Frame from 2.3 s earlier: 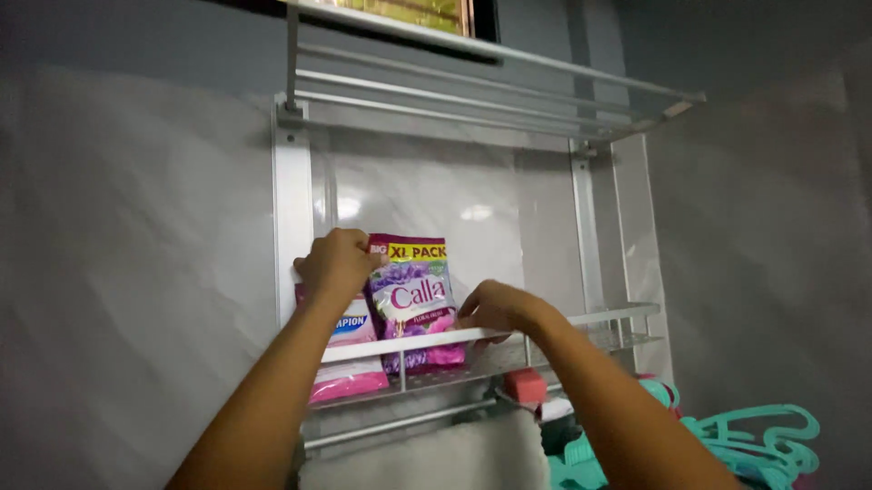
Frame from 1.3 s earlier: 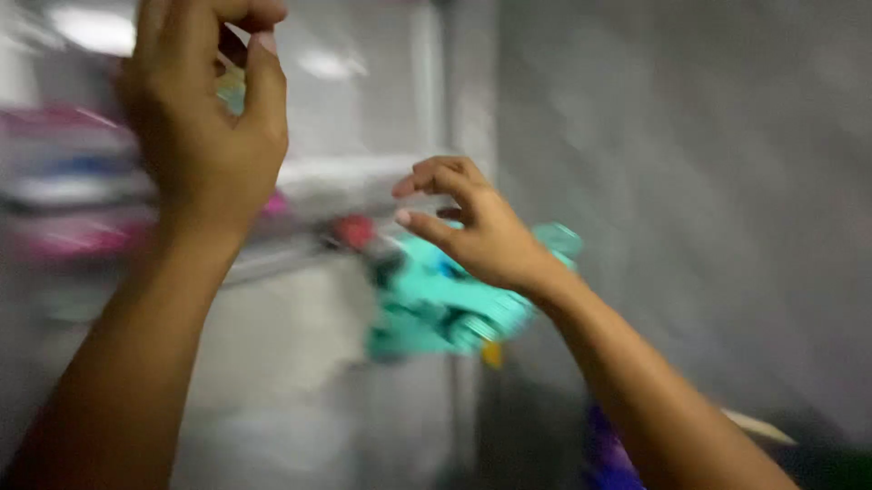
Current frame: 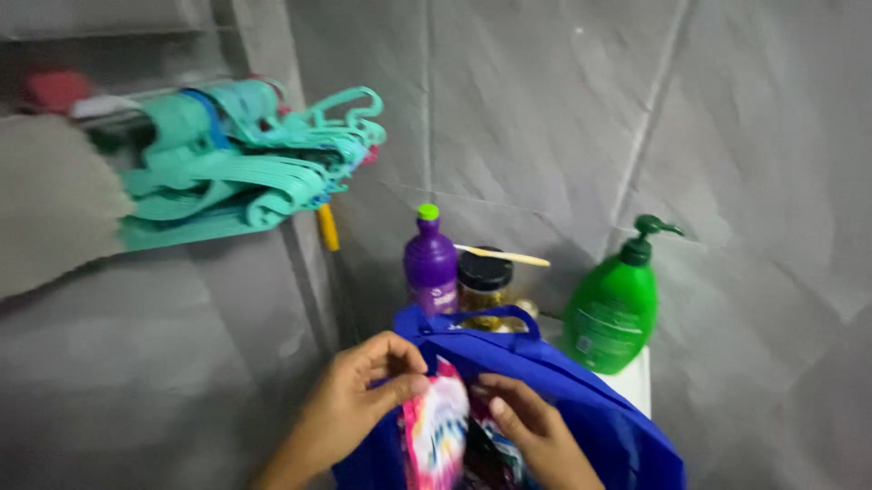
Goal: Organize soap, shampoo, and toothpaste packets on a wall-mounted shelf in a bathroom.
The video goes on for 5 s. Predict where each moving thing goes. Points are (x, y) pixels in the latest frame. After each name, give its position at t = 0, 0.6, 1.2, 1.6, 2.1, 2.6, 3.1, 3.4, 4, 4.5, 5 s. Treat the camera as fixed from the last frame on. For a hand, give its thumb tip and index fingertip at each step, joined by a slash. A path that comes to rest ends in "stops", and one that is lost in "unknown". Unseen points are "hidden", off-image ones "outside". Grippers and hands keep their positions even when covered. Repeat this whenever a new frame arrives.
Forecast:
pink Surf sachet: (436, 429) (311, 433) (186, 369) outside outside hidden outside hidden hidden hidden hidden
blue fabric tote bag: (525, 415) (525, 415) (525, 415) (525, 415) (525, 415) (525, 415) (525, 415) (525, 415) (525, 415) (536, 438) (532, 426)
left hand: (423, 380)/(418, 372) (263, 402)/(244, 400) (99, 343)/(106, 314) outside outside unknown
right hand: (495, 405)/(482, 385) (356, 358)/(360, 374) (348, 340)/(341, 332) (172, 313)/(168, 301) outside outside outside outside (509, 473)/(521, 477) (527, 419)/(524, 408) (531, 427)/(543, 404)

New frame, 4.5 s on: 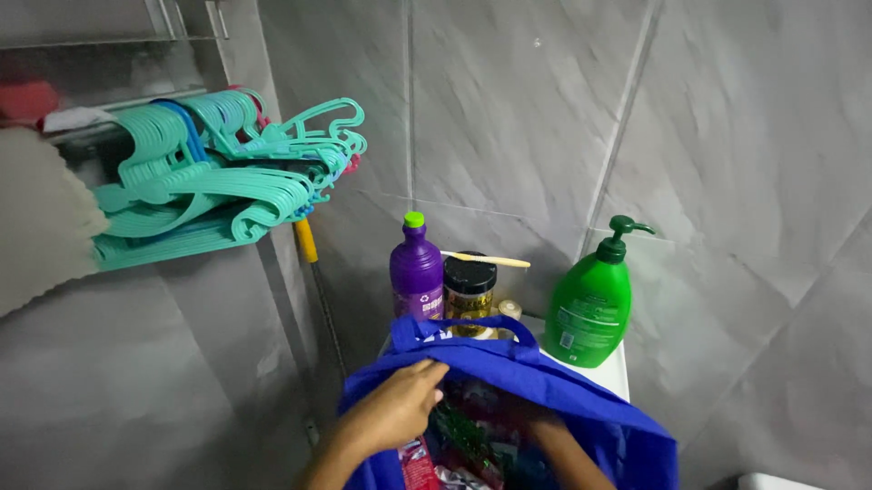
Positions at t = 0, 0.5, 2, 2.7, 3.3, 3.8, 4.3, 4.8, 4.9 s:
pink Surf sachet: hidden (481, 425) (294, 349) outside outside outside outside outside outside
blue fabric tote bag: (504, 422) (555, 409) stops
left hand: (440, 395)/(446, 374) (458, 438)/(473, 383) (185, 409)/(124, 360) unknown
right hand: (500, 412)/(497, 402) (497, 410)/(507, 388) (185, 301)/(178, 289) outside outside outside outside (461, 271)/(435, 249) (582, 307)/(542, 294)

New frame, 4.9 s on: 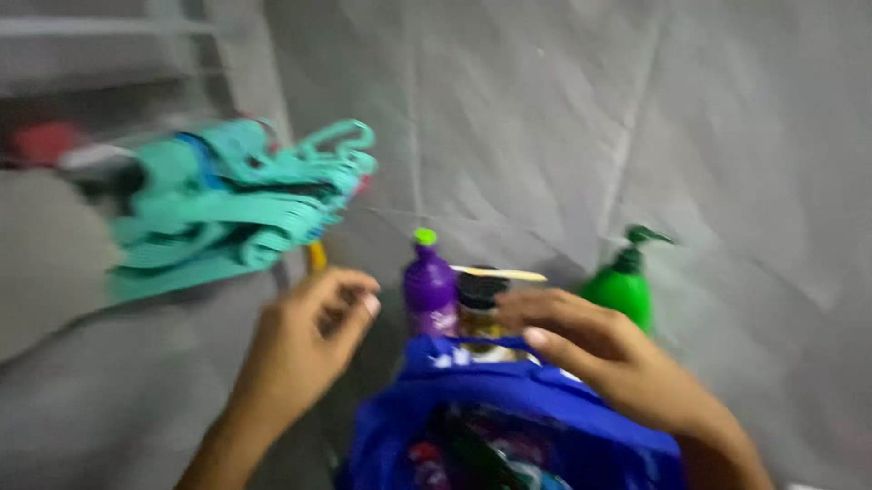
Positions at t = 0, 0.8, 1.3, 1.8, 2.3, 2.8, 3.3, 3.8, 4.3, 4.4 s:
pink Surf sachet: hidden hidden (493, 418) (619, 458) (544, 446) (158, 350) hidden outside outside outside
green foil sachets: (484, 452) (515, 454) (507, 457) (540, 431) hidden hidden hidden hidden hidden hidden
left hand: (371, 305)/(366, 290) (473, 464)/(502, 421) (462, 451)/(473, 433) (481, 428)/(494, 407) outside/(538, 439) (226, 394)/(216, 358) outside outside outside outside
right hand: (532, 340)/(499, 325) outside (539, 443)/(542, 430) (608, 444)/(612, 416) (515, 397)/(501, 392) (234, 387)/(195, 338) outside outside outside outside

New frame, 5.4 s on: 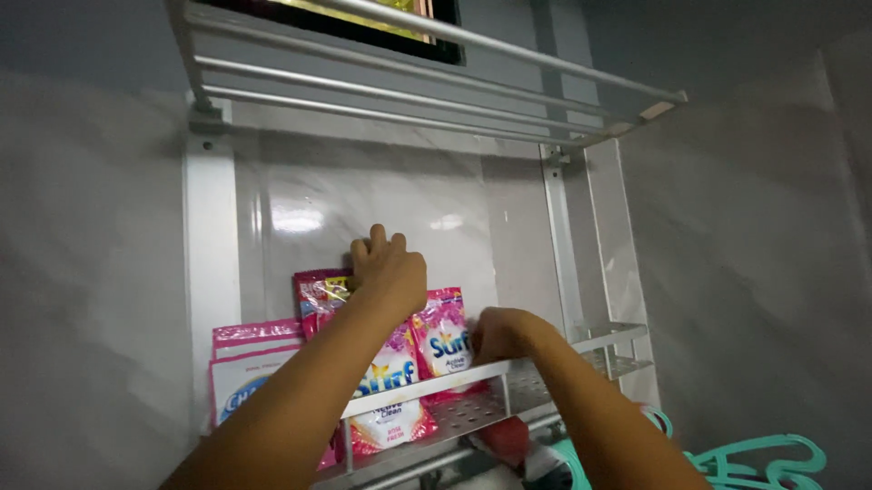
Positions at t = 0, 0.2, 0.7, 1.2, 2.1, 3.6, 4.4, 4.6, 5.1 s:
pink Surf sachet: (447, 342) (445, 344) (465, 336) stops
pink Surf sachet: hidden hidden hidden hidden hidden hidden outside outside (510, 251)
left hand: (406, 294)/(407, 282) (411, 296)/(414, 287) (657, 338)/(634, 334) unknown
right hand: (479, 374)/(482, 362) (472, 367)/(478, 350) (713, 390)/(709, 377) unknown

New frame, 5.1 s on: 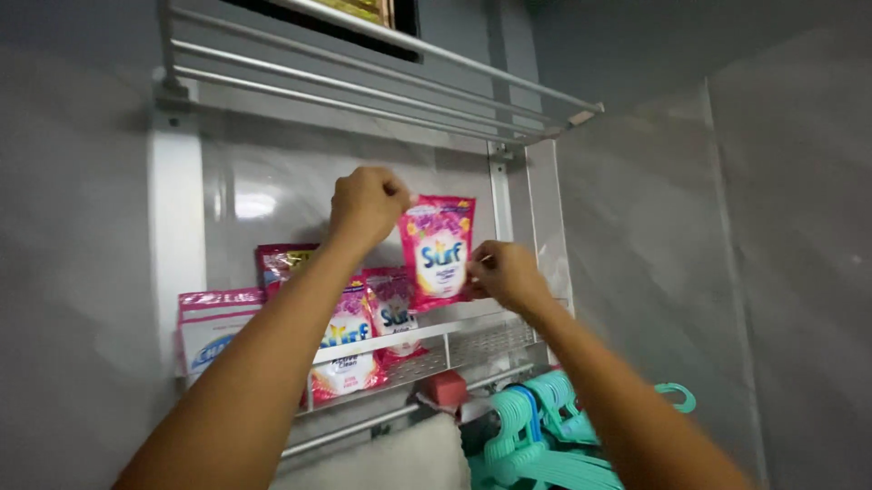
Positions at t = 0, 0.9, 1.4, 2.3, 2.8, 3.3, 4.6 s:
pink Surf sachet: (439, 252) (412, 325) stops
pale pink Champion sachet: hidden hidden hidden outside outside outside (225, 400)
left hand: (414, 195)/(402, 196) (415, 238)/(416, 243) outside outside outside outside (209, 353)/(178, 302)
right hand: (468, 264)/(473, 266) (465, 289)/(479, 288) outside outside outside outside outside

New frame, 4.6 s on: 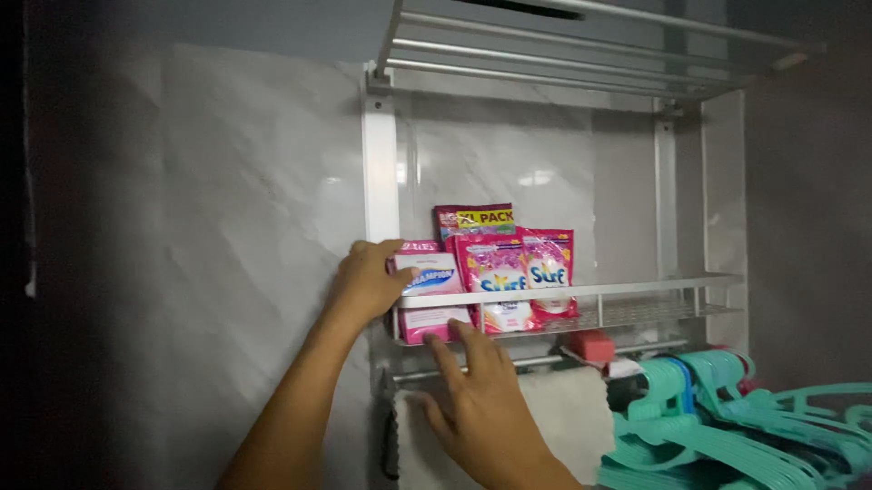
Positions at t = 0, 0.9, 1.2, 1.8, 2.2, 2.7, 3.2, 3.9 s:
left hand: (418, 272)/(400, 243) outside outside outside outside outside outside outside

